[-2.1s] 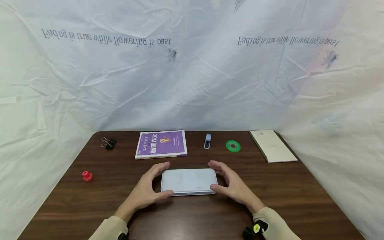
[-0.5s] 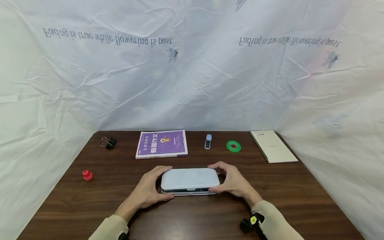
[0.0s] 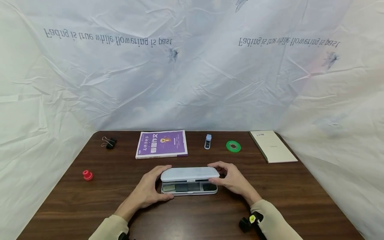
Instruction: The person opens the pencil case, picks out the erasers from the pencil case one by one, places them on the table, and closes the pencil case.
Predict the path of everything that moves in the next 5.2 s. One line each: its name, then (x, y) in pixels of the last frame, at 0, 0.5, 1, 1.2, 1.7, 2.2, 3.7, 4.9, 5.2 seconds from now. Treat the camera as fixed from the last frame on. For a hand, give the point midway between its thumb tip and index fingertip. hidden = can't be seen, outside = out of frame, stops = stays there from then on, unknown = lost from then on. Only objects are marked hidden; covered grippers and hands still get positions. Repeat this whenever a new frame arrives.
pale blue pencil case: (190, 181) (189, 179) (189, 175) stops
right hand: (210, 174) (212, 167) (215, 163) (215, 164) (214, 166) (214, 167) (211, 171) (206, 180) (205, 180)

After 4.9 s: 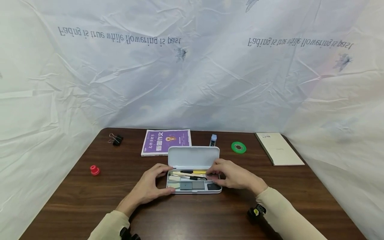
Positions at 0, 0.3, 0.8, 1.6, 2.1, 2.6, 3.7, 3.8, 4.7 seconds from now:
pink eraser: (213, 177) (213, 177) (213, 176) (220, 175) (223, 174) (238, 167) (260, 174) stops
right hand: (210, 180) (210, 181) (210, 180) (221, 176) (223, 177) (239, 170) (260, 176) (260, 176) (258, 165)

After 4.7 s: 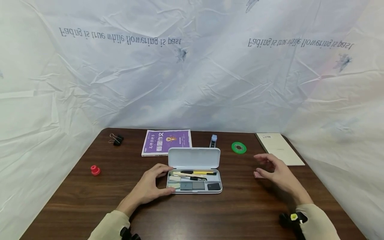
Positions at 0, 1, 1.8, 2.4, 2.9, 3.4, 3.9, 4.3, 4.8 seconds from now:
right hand: (258, 165) (213, 158) (186, 162) (176, 173) (173, 180) (172, 180) (171, 181) (173, 181) (180, 178)

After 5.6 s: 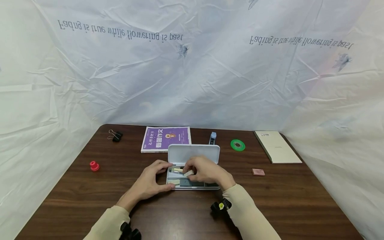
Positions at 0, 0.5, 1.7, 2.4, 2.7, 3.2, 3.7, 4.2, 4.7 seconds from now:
white eraser: (188, 173) (191, 164) (246, 156) (263, 176) (264, 180) stops
right hand: (187, 177) (188, 167) (244, 159) (262, 177) (264, 183) (263, 184) (260, 178) (243, 173) (221, 175)

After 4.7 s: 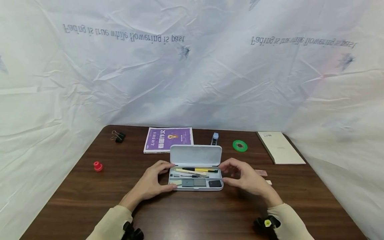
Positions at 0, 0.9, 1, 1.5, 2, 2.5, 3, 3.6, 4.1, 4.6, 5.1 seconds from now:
black eraser: (215, 184) (215, 183) (215, 183) (216, 183) (218, 181) (222, 180) (225, 179) (240, 171) (265, 178) (272, 190) (271, 194)
right hand: (223, 176) (212, 186) (212, 187) (211, 186) (215, 183) (224, 181) (225, 182) (241, 173) (266, 180) (273, 193) (273, 197)

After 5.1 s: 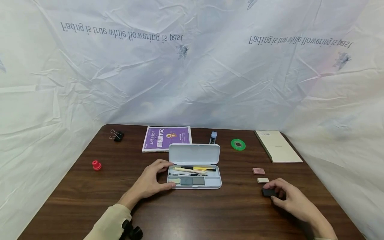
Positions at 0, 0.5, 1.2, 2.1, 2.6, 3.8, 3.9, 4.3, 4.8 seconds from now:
right hand: (270, 195) (269, 192) (260, 178) (216, 165) (200, 170) (196, 182) stops

